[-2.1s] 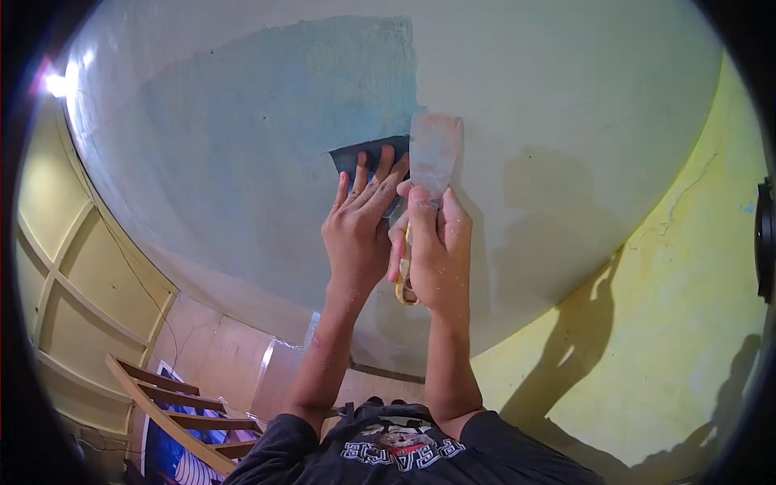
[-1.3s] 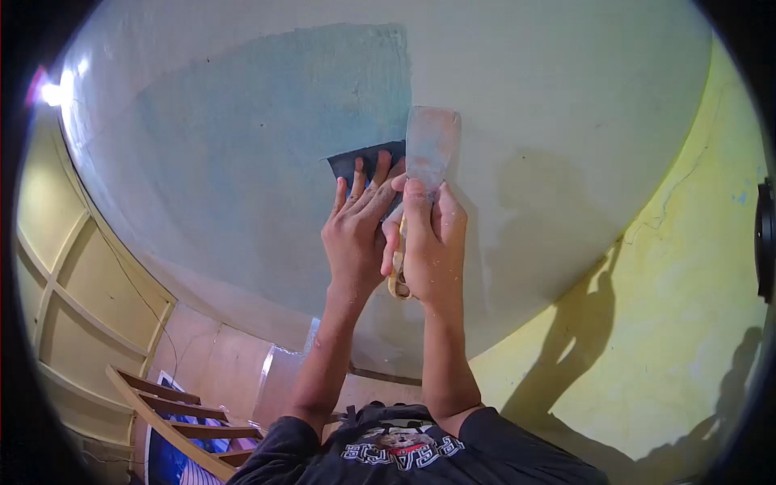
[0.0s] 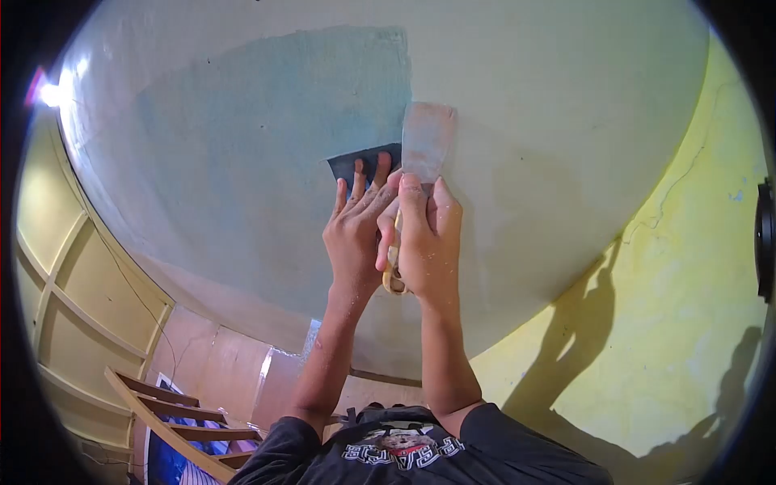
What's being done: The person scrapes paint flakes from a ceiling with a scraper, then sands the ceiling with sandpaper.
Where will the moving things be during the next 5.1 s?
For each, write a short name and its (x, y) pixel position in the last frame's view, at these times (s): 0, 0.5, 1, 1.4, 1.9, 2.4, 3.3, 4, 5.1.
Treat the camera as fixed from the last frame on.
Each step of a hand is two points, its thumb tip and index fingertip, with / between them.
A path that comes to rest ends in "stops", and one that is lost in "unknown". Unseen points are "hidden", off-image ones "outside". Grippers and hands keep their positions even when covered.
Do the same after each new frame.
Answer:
dark sandpaper sheet: (366, 173) (363, 173) (378, 127) (353, 200) (372, 213) (403, 240) stops
metal scraper with yellow handle: (417, 192) (416, 197) (473, 267) (472, 265) (468, 261) (478, 262) (477, 257) (475, 249) (478, 243)
left hand: (400, 209)/(399, 171) (396, 209)/(398, 170) (379, 179)/(420, 116) (355, 248)/(377, 192) (371, 254)/(400, 206) (397, 281)/(431, 237) (396, 277)/(430, 235) stops
right hand: (408, 175)/(388, 188) (408, 182)/(390, 198) (464, 261)/(450, 267) (463, 259)/(450, 262) (462, 251)/(444, 248) (478, 254)/(459, 249) (478, 246)/(458, 251) (475, 234)/(455, 245) (482, 215)/(459, 228)

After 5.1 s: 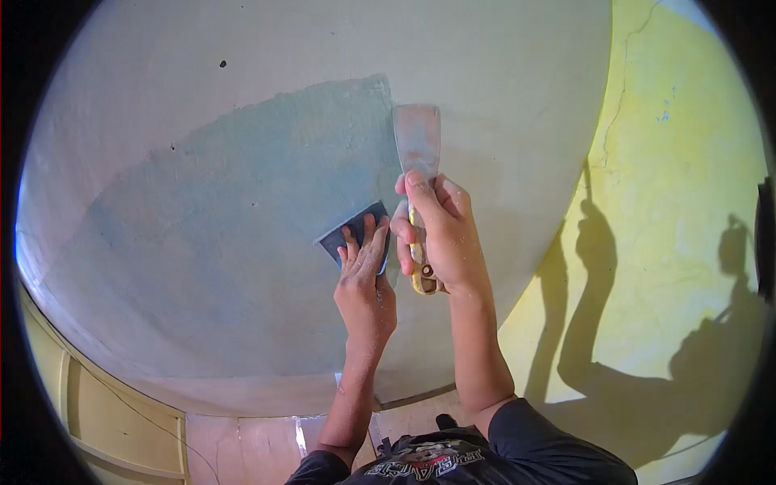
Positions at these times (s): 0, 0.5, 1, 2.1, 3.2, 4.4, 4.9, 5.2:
dark sandpaper sheet: (356, 234) (355, 234) (353, 235) (354, 237) (351, 240) (332, 206) (324, 278) (291, 274)
metal scraper with yellow handle: (421, 195) (416, 188) (411, 183) (408, 175) (441, 243) (484, 256) (470, 260) (422, 261)
left hand: (369, 270)/(381, 221) (368, 271)/(379, 221) (364, 272)/(379, 224) (365, 269)/(377, 223) (363, 278)/(375, 232) (348, 247)/(358, 186) (337, 302)/(341, 265) (306, 301)/(304, 262)
right hand: (412, 167)/(398, 192) (407, 163)/(395, 188) (400, 159)/(390, 183) (398, 153)/(386, 176) (433, 240)/(429, 259) (486, 243)/(477, 258) (461, 255)/(457, 261) (414, 260)/(406, 265)

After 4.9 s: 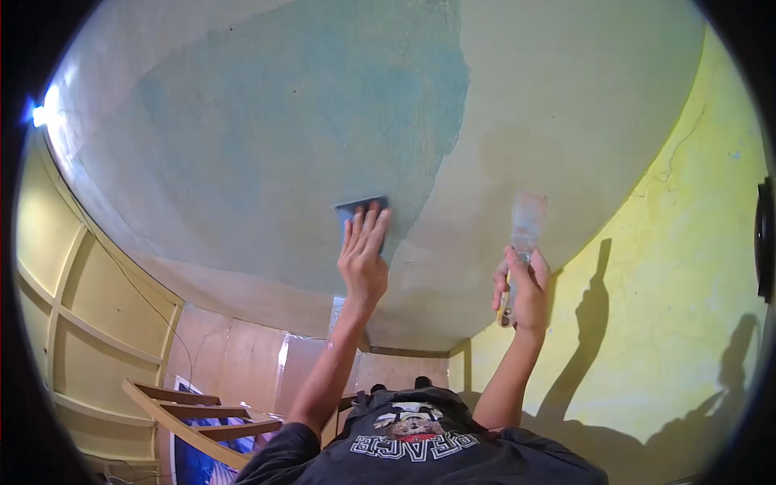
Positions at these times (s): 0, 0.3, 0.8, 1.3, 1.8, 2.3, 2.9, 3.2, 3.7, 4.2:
dark sandpaper sheet: (363, 218) (329, 205) (342, 202) (339, 210) (339, 211) (342, 211) (340, 210) (341, 209) (341, 210) hidden
metal scraper with yellow handle: (520, 257) (471, 238) (460, 233) (475, 193) (478, 167) (478, 163) (470, 179) stops
left hand: (368, 247)/(386, 210) (336, 236)/(347, 196) (352, 227)/(363, 195) (347, 244)/(363, 203) (346, 245)/(362, 205) (350, 238)/(363, 205) stops
right hand: (513, 248)/(506, 251) (464, 234)/(453, 235) (453, 228)/(443, 230) (468, 189)/(453, 191) (468, 157)/(456, 172) (471, 146)/(460, 164) (464, 161)/(453, 178) (468, 160)/(456, 179) (464, 161)/(454, 176) (462, 158)/(453, 177)

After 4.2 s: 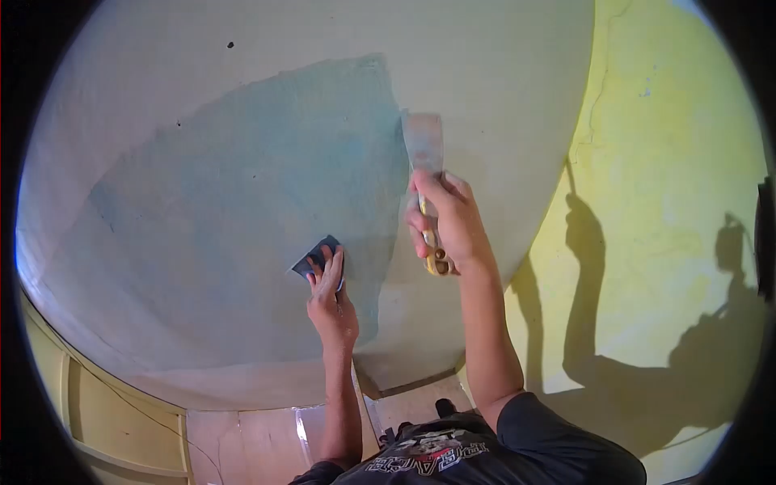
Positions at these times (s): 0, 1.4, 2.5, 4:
dark sandpaper sheet: hidden (318, 262) (323, 193) (318, 193)
metal scraper with yellow handle: (429, 189) (422, 178) (423, 171) (421, 168)
right hand: (418, 171)/(414, 191) (409, 158)/(407, 181) (412, 150)/(408, 178) (408, 145)/(409, 171)

